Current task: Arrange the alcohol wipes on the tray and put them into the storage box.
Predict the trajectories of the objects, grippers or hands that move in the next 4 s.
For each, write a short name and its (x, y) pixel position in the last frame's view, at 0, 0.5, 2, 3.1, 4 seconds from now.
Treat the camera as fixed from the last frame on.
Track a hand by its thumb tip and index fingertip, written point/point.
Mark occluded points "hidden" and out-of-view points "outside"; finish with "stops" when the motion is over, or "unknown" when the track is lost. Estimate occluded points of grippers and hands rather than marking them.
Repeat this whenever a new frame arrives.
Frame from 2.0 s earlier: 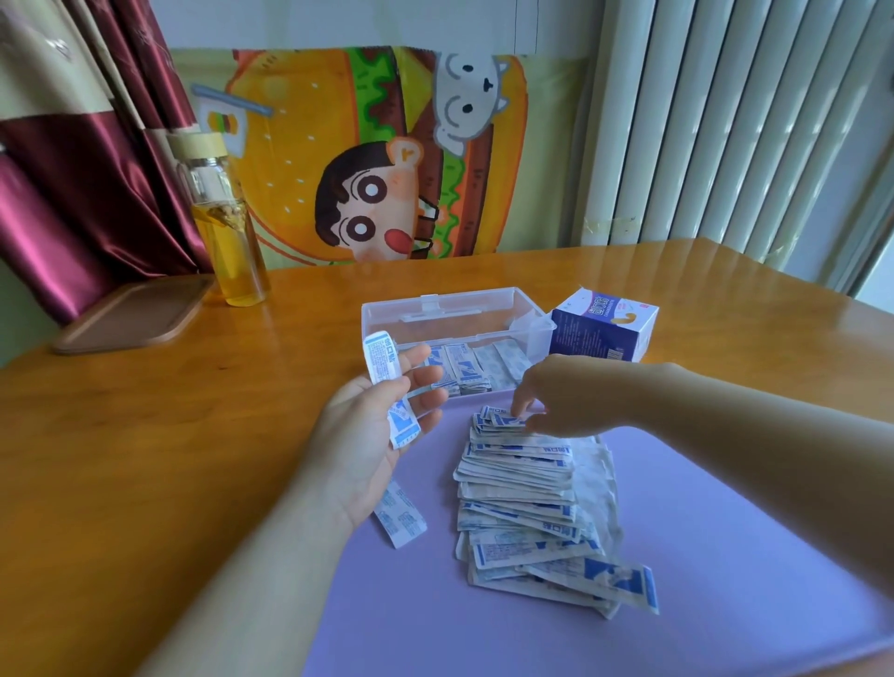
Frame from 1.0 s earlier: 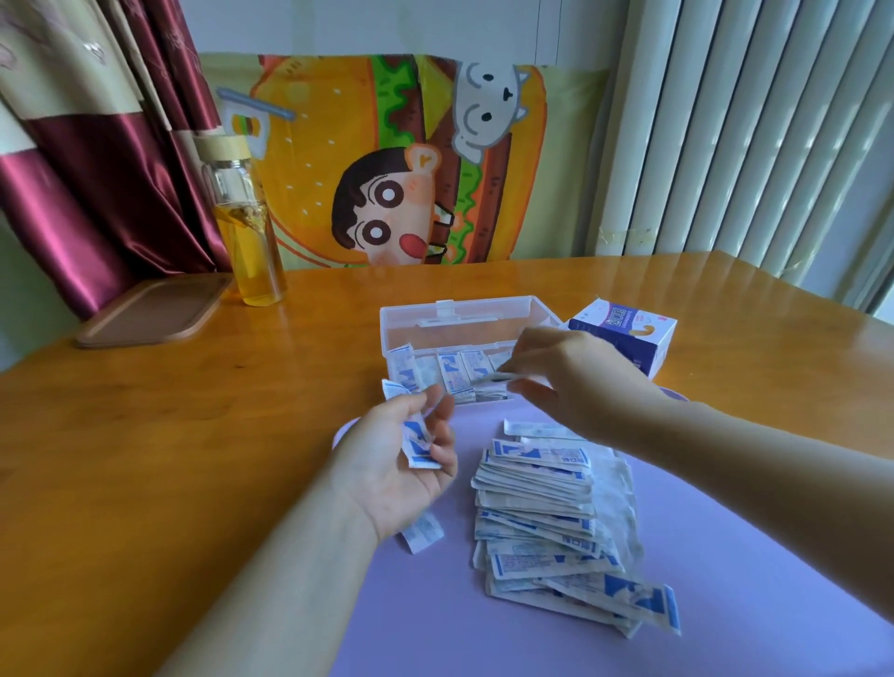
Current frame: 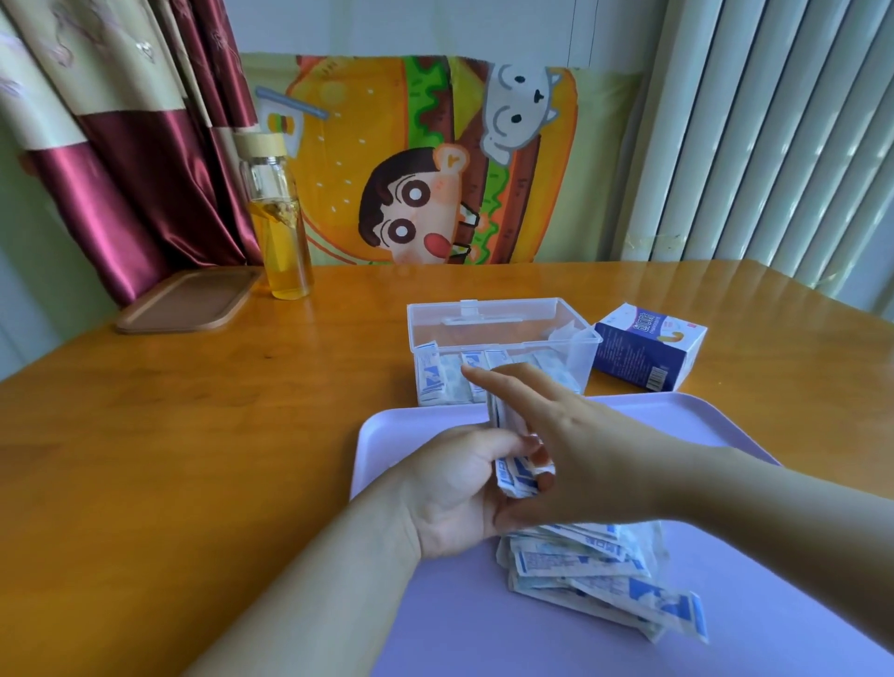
stack of blue-and-white wipe packets: (511, 454) (504, 414) (461, 321) hidden hidden
left hand: (546, 444)/(570, 441) (555, 420)/(562, 432) (411, 392)/(437, 332) (405, 395)/(429, 327) (465, 395)/(502, 378)
right hand: (496, 521)/(455, 362) (487, 399)/(469, 326) (465, 331)/(464, 331) (462, 291)/(438, 278) (560, 462)/(567, 451)

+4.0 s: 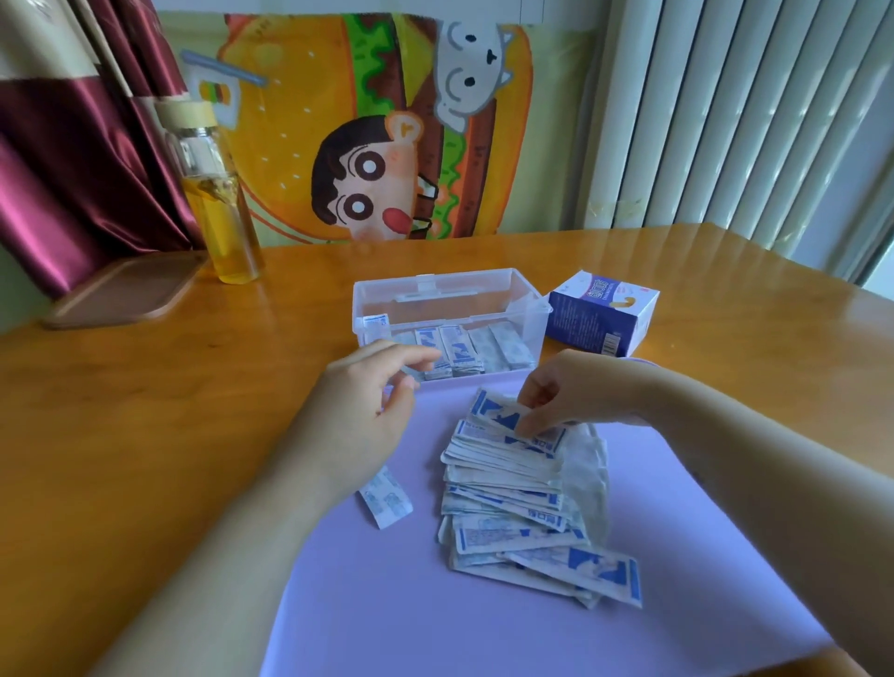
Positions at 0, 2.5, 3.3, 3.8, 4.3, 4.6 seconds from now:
stack of blue-and-white wipe packets: (514, 420) (426, 436) (428, 424) (411, 418) (347, 390) (329, 375)
pale wipe packet: (498, 396) (498, 396) (498, 396) (498, 396) (506, 401) (514, 370)
left hand: (406, 373)/(443, 353) (440, 385)/(466, 382) unknown
right hand: (510, 435)/(517, 423) (467, 402)/(436, 392) (425, 422)/(446, 411) (437, 448)/(431, 319) (513, 413)/(511, 394) (511, 384)/(536, 385)

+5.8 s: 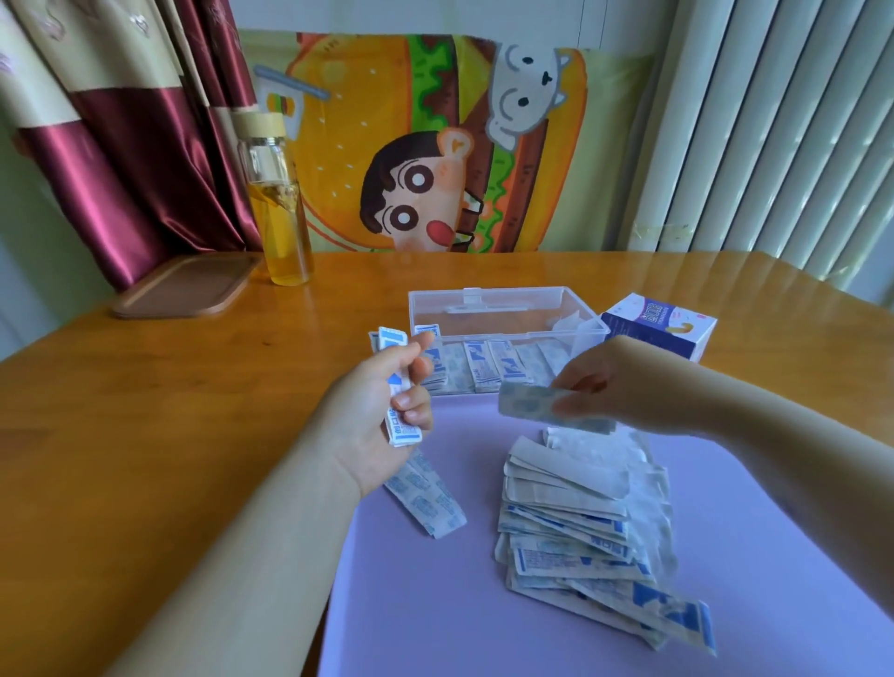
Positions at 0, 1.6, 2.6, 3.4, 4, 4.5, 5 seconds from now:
stack of blue-and-white wipe packets: (398, 388) (414, 405) (455, 416) (426, 418) (385, 380) (364, 383) (391, 397)
pale wipe packet: (552, 408) (420, 420) hidden hidden hidden hidden hidden
white wipe packet: (567, 468) (557, 462) (482, 417) hidden hidden hidden hidden
blue-printed wipe packet: hidden hidden hidden (565, 438) (420, 490) (427, 469) (475, 436)
left hand: (422, 347)/(437, 340) (433, 352)/(446, 347) (498, 356)/(515, 361) (442, 365)/(453, 369) (364, 317)/(389, 304) (360, 324)/(375, 317) (382, 345)/(406, 347)
right hand: (547, 402)/(544, 405) (554, 473)/(546, 453) (483, 401)/(485, 408) (534, 417)/(539, 408) (443, 455)/(445, 437) (410, 479)/(420, 451) (432, 431)/(454, 385)

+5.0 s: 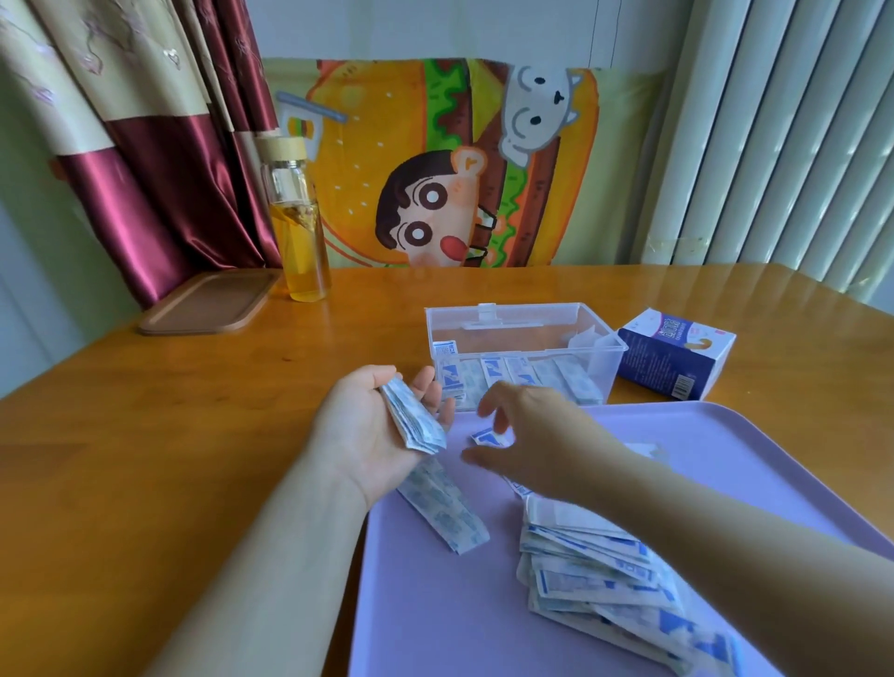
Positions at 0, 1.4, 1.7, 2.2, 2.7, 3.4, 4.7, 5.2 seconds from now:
stack of blue-and-white wipe packets: (412, 415) (425, 407) (430, 425) (452, 432) (461, 433) (443, 437) (452, 300) (440, 315)
pale patterned wipe packets: (444, 505) (459, 414) (503, 368) (501, 442) (514, 442) (490, 453) (552, 321) (539, 351)
blue-printed wipe packet: (496, 454) (514, 473) stops
left hand: (403, 363)/(426, 365) (433, 381)/(453, 371) (421, 380)/(440, 362) (465, 436)/(464, 432) (473, 437)/(451, 453) (459, 444)/(437, 452) (459, 300)/(461, 310) (441, 318)/(444, 325)
right hand: (453, 448)/(473, 402) (442, 415)/(452, 429) (495, 378)/(517, 396) (514, 445)/(510, 425) (539, 432)/(537, 436) (513, 440)/(497, 443) (554, 321)/(561, 325) (555, 352)/(558, 345)

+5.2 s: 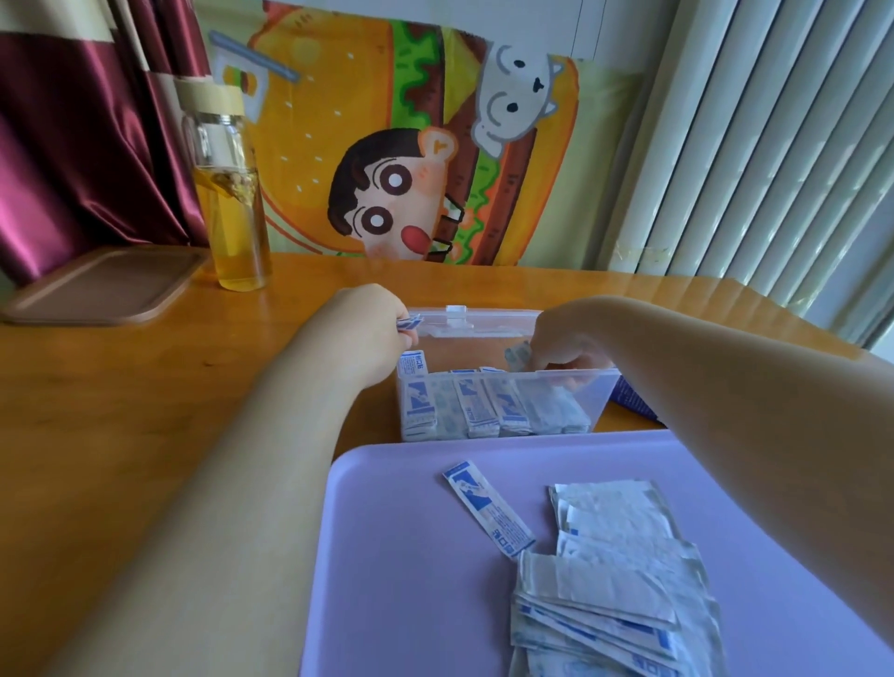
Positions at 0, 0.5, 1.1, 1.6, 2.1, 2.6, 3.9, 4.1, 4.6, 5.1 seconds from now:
stack of blue-and-white wipe packets: (408, 322) (413, 325) (411, 325) (411, 325) (411, 299) (348, 290) (430, 503) (426, 502) (427, 510) (432, 493)
pale patterned wipe packets: (524, 370) (533, 389) (541, 404) stops
blue-printed wipe packet: (489, 510) (489, 510) (489, 510) (489, 510) (489, 510) (484, 499) (440, 471) (420, 485) hidden hidden
small bunch of wipe packets: (598, 589) (598, 589) (598, 589) (598, 589) (598, 589) (598, 589) (598, 589) (582, 575) (583, 470) (524, 479)
left hand: (410, 326)/(412, 334) (412, 326)/(411, 329) (413, 326)/(411, 327) (412, 326)/(410, 327) (416, 292)/(410, 314) (359, 264)/(413, 283) (460, 440)/(494, 436) (454, 444)/(488, 447) (481, 454)/(483, 454) (487, 449)/(491, 443)
right hand: (537, 369)/(537, 360) (547, 369)/(542, 359) (527, 370)/(532, 371) (504, 384)/(525, 355) (506, 321)/(528, 327) (472, 514)/(469, 467) (579, 643)/(576, 567) (588, 598)/(594, 573) (582, 459)/(583, 481) (491, 484)/(520, 501)

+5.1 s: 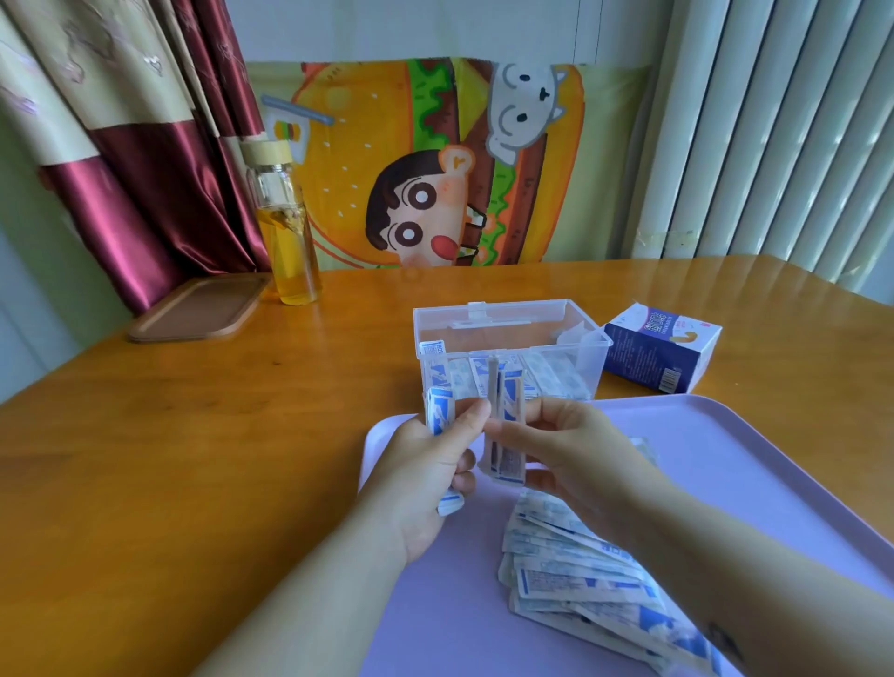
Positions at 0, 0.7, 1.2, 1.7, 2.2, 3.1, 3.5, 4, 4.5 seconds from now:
stack of blue-and-white wipe packets: (441, 440) (430, 427) (452, 456) (466, 470) (414, 449) (378, 452) (426, 440) (439, 459) (436, 405)
small bunch of wipe packets: (506, 422) (502, 412) (521, 430) (525, 444) (532, 426) (500, 434) (453, 433) hidden hidden
pale patterned wipe packet: hidden hidden hidden hidden (461, 465) (428, 470) stops
left hand: (483, 406)/(487, 402) (484, 412)/(481, 407) (493, 415)/(505, 404) (496, 422)/(526, 413) (460, 447)/(450, 450) (390, 406)/(409, 426) (447, 355)/(489, 383) (461, 401)/(467, 416) (477, 408)/(494, 418)
right hand: (481, 427)/(505, 439) (506, 408)/(508, 418) (535, 415)/(510, 416) (535, 425)/(514, 428) (516, 434)/(507, 433) (498, 446)/(475, 437) (445, 443)/(444, 417) (424, 521)/(385, 342) (435, 389)/(425, 384)

